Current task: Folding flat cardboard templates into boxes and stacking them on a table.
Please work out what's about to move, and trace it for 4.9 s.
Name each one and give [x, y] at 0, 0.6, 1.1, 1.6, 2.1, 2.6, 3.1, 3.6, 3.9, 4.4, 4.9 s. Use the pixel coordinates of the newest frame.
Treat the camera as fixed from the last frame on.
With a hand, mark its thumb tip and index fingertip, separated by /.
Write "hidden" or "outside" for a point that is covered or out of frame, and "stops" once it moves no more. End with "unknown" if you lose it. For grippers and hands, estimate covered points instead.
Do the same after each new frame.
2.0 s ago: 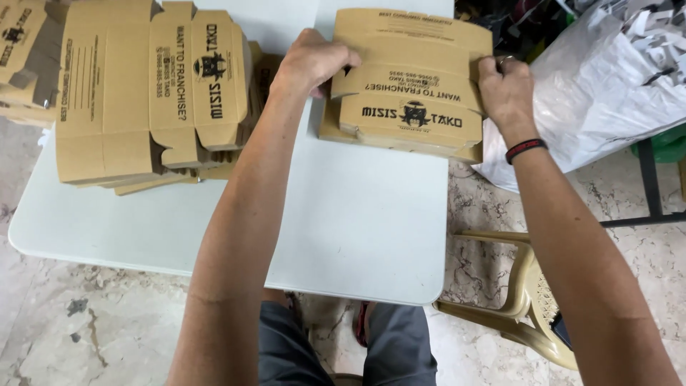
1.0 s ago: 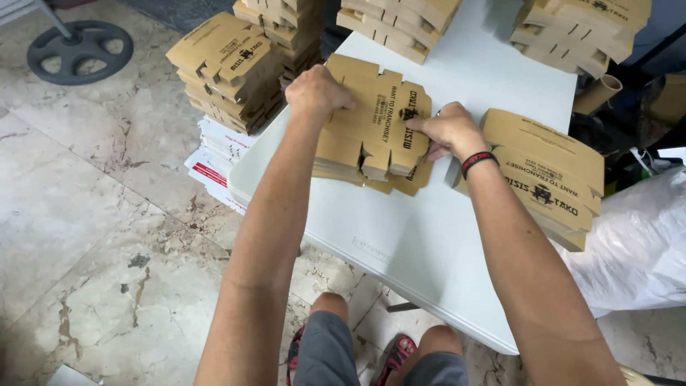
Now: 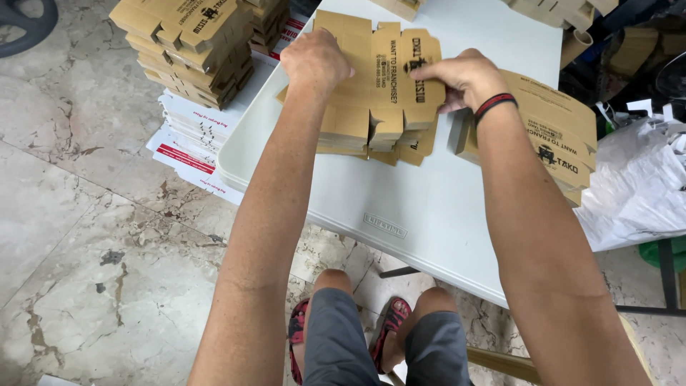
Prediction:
thick stack of brown cardboard box templates: [370, 80] [384, 66] [521, 207] [516, 197] [512, 198] [519, 201] [519, 202] [534, 224] [527, 320] [435, 382] outside
left hand: [346, 76]/[329, 67] [357, 58]/[307, 11] [438, 204]/[434, 139] [450, 202]/[428, 154] [444, 221]/[432, 165] [444, 226]/[435, 176] [443, 225]/[436, 177] [447, 228]/[443, 191] [349, 314]/[382, 245] [415, 383]/[400, 364] [378, 382]/[371, 360]
right hand: [409, 74]/[427, 73] [429, 43]/[428, 39] [539, 210]/[532, 172] [586, 210]/[647, 162] [620, 175]/[648, 104] outside/[643, 151] [603, 185]/[580, 110] [528, 237]/[573, 220] [596, 351]/[614, 347] [459, 368]/[467, 368] [411, 336]/[413, 326]

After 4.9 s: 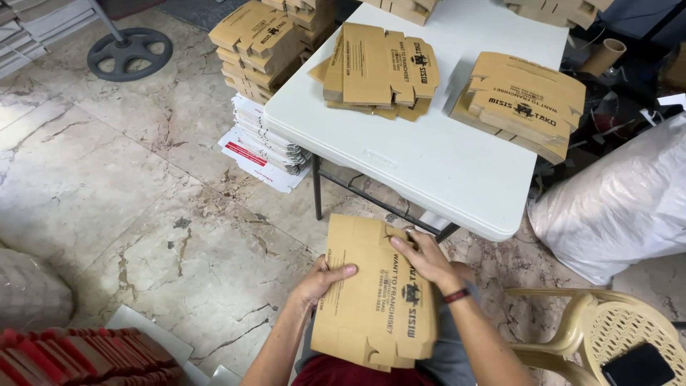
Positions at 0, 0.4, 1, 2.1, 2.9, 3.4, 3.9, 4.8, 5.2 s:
thick stack of brown cardboard box templates: [375, 292] [368, 304] [369, 309] [375, 312] [376, 316] [378, 320] [377, 325] [377, 314] [374, 319]
left hand: [357, 270]/[358, 263] [333, 262]/[309, 243] [359, 241]/[343, 267] [353, 240]/[332, 262] [325, 250]/[312, 280] [319, 257]/[309, 291] [314, 261]/[307, 295] [313, 258]/[301, 292] [311, 260]/[300, 292]
right hand: [388, 240]/[395, 244] [364, 260]/[389, 260] [352, 277]/[375, 272] [358, 270]/[376, 267] [464, 273]/[427, 271] [430, 327]/[421, 319] [428, 328]/[420, 325] [419, 322]/[406, 301] [416, 332]/[403, 310]

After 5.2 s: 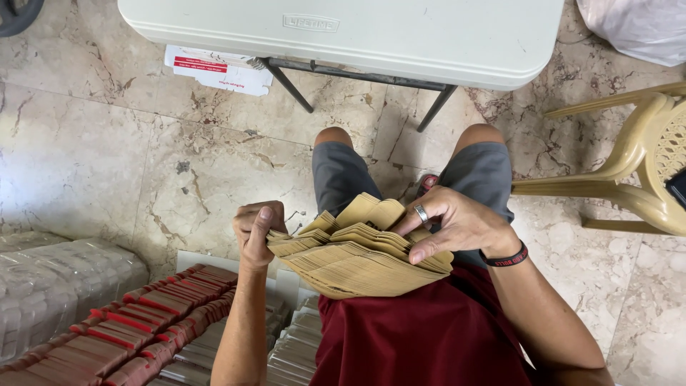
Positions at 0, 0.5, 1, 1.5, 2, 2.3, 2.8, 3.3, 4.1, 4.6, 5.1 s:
left hand: [269, 208]/[275, 243] [272, 207]/[277, 242] [272, 209]/[280, 243] [274, 208]/[281, 242] [277, 203]/[281, 239] [278, 191]/[277, 226] [274, 197]/[274, 234] [271, 220]/[279, 254] [273, 216]/[281, 249] stops
right hand: [406, 265]/[388, 241] [408, 239]/[380, 232] [402, 265]/[381, 238] [402, 263]/[385, 242] [411, 265]/[376, 231] [398, 245]/[379, 220] [398, 245]/[376, 221] [407, 271]/[382, 242] [409, 289]/[375, 246] [403, 280]/[377, 246] [396, 245]/[370, 232]

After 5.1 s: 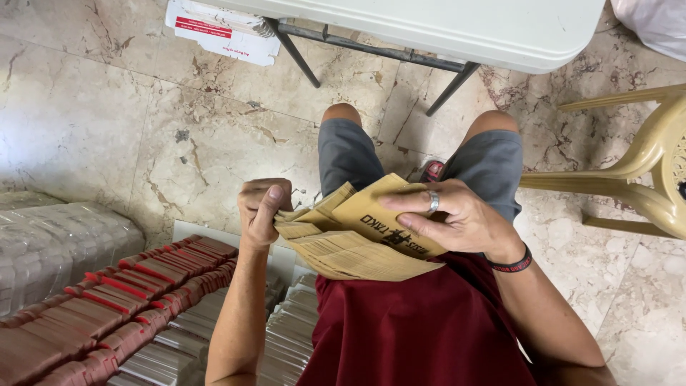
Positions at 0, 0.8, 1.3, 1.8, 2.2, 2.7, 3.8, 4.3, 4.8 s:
thick stack of brown cardboard box templates: [359, 234] [359, 231] [358, 230] [359, 230] [356, 229] [356, 226] [350, 220] stops
left hand: [278, 186]/[282, 223] [279, 184]/[283, 219] [281, 180]/[281, 217] [283, 181]/[282, 217] [284, 178]/[281, 216] [287, 174]/[281, 211] [285, 167]/[268, 199] stops
right hand: [406, 228]/[380, 211] [405, 253]/[384, 217] [402, 227]/[378, 211] [404, 255]/[383, 212] [398, 228]/[378, 210] [398, 255]/[379, 205] [383, 238]/[366, 185] [379, 217]/[370, 175] [376, 245]/[358, 195]

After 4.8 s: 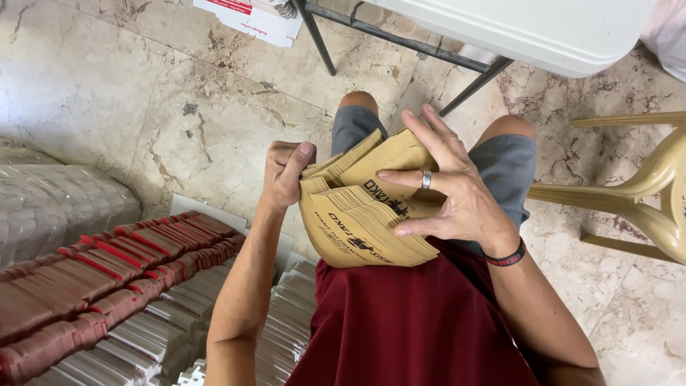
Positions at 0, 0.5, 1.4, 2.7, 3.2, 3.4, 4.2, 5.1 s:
left hand: [309, 144]/[290, 177] [309, 145]/[290, 176] [313, 145]/[294, 176] [317, 145]/[296, 177] [317, 146]/[296, 176] [321, 145]/[299, 176] stops
right hand: [395, 229]/[382, 178] [398, 222]/[384, 179] [402, 192]/[377, 182] [390, 237]/[377, 183] [390, 203]/[383, 170] [395, 198]/[372, 181] [387, 225]/[374, 183] [387, 237]/[375, 188]

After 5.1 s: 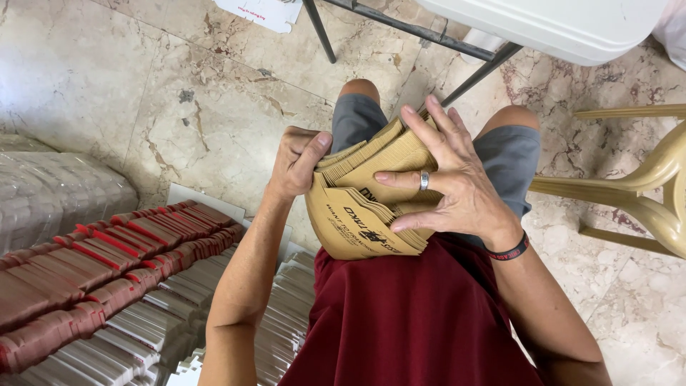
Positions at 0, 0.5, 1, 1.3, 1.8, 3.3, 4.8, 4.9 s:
thick stack of brown cardboard box templates: [368, 197] [376, 204] [396, 211] [425, 184] [444, 174] [365, 186] [459, 194] [485, 178]
thin bunch of brown cardboard templates: hidden hidden hidden [366, 207] [352, 185] outside stops
left hand: [327, 134]/[303, 163] [349, 130]/[325, 165] [365, 165]/[340, 122] [324, 210]/[314, 185] [305, 160]/[312, 162] [354, 182]/[371, 166] [406, 197]/[388, 161] [416, 185]/[409, 141]
right hand: [390, 229]/[379, 178] [393, 188]/[392, 118] [411, 176]/[415, 158] [421, 163]/[429, 144] [410, 141]/[440, 131] [452, 143]/[455, 79] [520, 219]/[541, 189] [552, 202]/[570, 168]

